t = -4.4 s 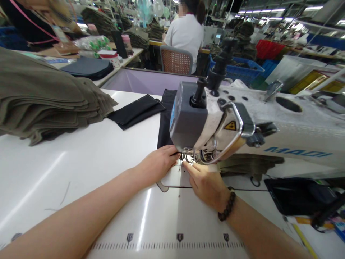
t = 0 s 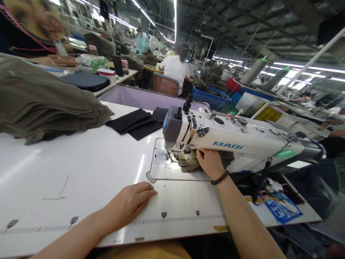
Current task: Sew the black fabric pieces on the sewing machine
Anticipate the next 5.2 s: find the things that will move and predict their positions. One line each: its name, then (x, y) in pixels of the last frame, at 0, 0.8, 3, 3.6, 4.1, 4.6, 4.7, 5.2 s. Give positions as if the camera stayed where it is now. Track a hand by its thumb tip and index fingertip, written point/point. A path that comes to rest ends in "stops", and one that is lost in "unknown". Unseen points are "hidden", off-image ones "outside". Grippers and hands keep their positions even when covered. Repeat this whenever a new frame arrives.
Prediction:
olive and black fabric piece with label: (208, 158) (200, 208) (130, 176) (132, 214) (141, 187) (139, 188) stops
left hand: (149, 197)/(158, 195) (168, 224)/(175, 225) (106, 192)/(94, 205) (92, 230)/(105, 225) (111, 187)/(114, 186) (109, 197)/(115, 181) stops
right hand: (199, 151)/(199, 153) (186, 238)/(183, 250) (194, 196)/(189, 193) (172, 208)/(165, 213) (169, 190)/(170, 188) (170, 190)/(166, 188) (170, 189)/(166, 188) (170, 188)/(166, 185)

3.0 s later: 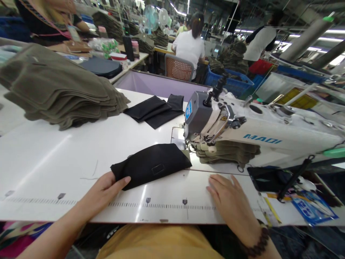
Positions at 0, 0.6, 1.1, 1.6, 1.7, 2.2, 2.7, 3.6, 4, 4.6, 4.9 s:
olive and black fabric piece with label: (153, 164) (156, 199) (163, 174) (161, 175) (160, 175) (160, 175) (161, 175) (161, 176) stops
left hand: (132, 176)/(122, 187) (124, 208)/(134, 205) (135, 172)/(137, 171) (134, 181)/(138, 167) (134, 182)/(138, 168) (134, 180)/(139, 167) (134, 181)/(138, 167) (134, 175)/(138, 169) (133, 178)/(137, 170) (132, 178)/(138, 170) (132, 174)/(136, 172)
right hand: (214, 187)/(208, 183) (193, 197)/(186, 200) (189, 179)/(190, 177) (190, 180)/(186, 177) (190, 179)/(186, 177) (190, 177)/(185, 174) (190, 176)/(185, 173) (188, 177)/(185, 174) (187, 175)/(186, 174) (188, 179)/(187, 175) (188, 176)/(187, 175)

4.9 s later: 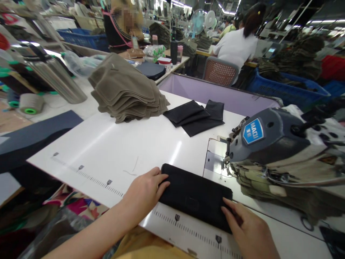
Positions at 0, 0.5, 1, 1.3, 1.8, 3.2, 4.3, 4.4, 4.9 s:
olive and black fabric piece with label: (195, 196) (194, 194) (193, 192) (193, 192) (187, 191) (216, 166) (216, 160) (216, 159) (218, 154)
left hand: (166, 181)/(168, 178) (176, 189)/(186, 185) (193, 198)/(191, 180) (192, 196)/(191, 176) (174, 190)/(169, 161) (217, 170)/(215, 161) (217, 163)/(216, 158) (217, 162)/(217, 157) (221, 174)/(221, 174)
right hand: (227, 206)/(223, 201) (220, 204)/(203, 190) (194, 202)/(193, 185) (194, 201)/(190, 180) (193, 201)/(189, 181) (230, 190)/(223, 182) (227, 183)/(223, 176) (227, 183)/(223, 176) (229, 188)/(226, 187)

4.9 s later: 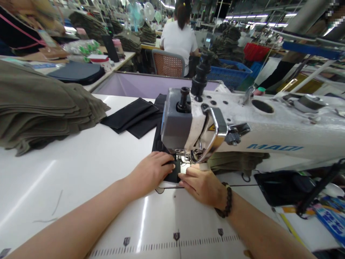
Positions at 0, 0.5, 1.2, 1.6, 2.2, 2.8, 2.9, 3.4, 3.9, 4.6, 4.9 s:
olive and black fabric piece with label: (167, 149) (163, 146) (160, 128) (158, 128) (139, 171) (139, 174) (140, 173) (141, 177) (142, 167) (144, 149) (145, 150)
left hand: (172, 170)/(174, 169) (173, 174)/(176, 172) (173, 164)/(173, 166) (172, 164)/(175, 162) (176, 178)/(173, 172) (176, 188)/(171, 183) (175, 193)/(171, 192) (172, 196)/(178, 190) (169, 187)/(177, 179) (170, 164)/(174, 163) (170, 163)/(175, 161)
right hand: (179, 181)/(179, 180) (180, 179)/(179, 177) (181, 173)/(178, 165) (181, 173)/(179, 165) (187, 172)/(178, 167) (186, 184)/(181, 185) (187, 191)/(181, 193) (188, 191)/(183, 193) (188, 185)/(181, 183) (188, 175)/(179, 169) (187, 175)/(179, 170)

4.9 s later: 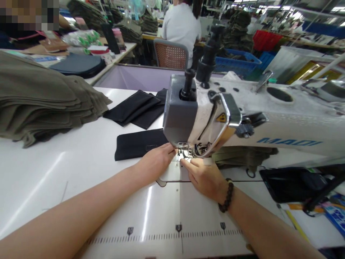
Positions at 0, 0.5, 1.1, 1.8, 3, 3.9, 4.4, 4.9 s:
olive and black fabric piece with label: (147, 144) (128, 192) (129, 213) (161, 161) (168, 147) (166, 144) (163, 130) (163, 130)
left hand: (172, 157)/(178, 155) (128, 203)/(158, 183) (136, 173)/(148, 160) (167, 177)/(170, 161) (176, 160)/(177, 153) (177, 173)/(175, 175) (175, 160)/(175, 162) (175, 158)/(175, 160)
right hand: (190, 169)/(182, 164) (188, 183)/(175, 173) (183, 181)/(180, 168) (182, 185)/(178, 183) (184, 170)/(181, 166) (183, 175)/(182, 174) (185, 167)/(181, 162) (185, 167)/(181, 160)

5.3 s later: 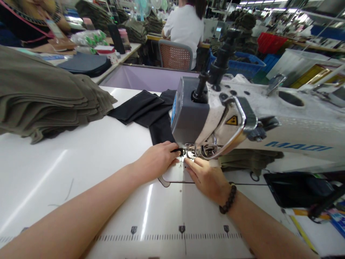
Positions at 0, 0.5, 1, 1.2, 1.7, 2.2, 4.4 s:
olive and black fabric piece with label: (164, 132) (147, 169) (146, 163) (147, 165) (149, 161) (150, 147) (153, 117)
left hand: (179, 161)/(177, 159) (183, 172)/(177, 171) (177, 184)/(174, 189) (176, 184)/(175, 188) (176, 179)/(175, 183) (177, 164)/(180, 164) unknown
right hand: (189, 168)/(184, 161) (192, 170)/(183, 163) (193, 186)/(188, 187) (192, 185)/(188, 187) (193, 178)/(188, 178) (194, 171)/(184, 162) (259, 152)/(250, 151)

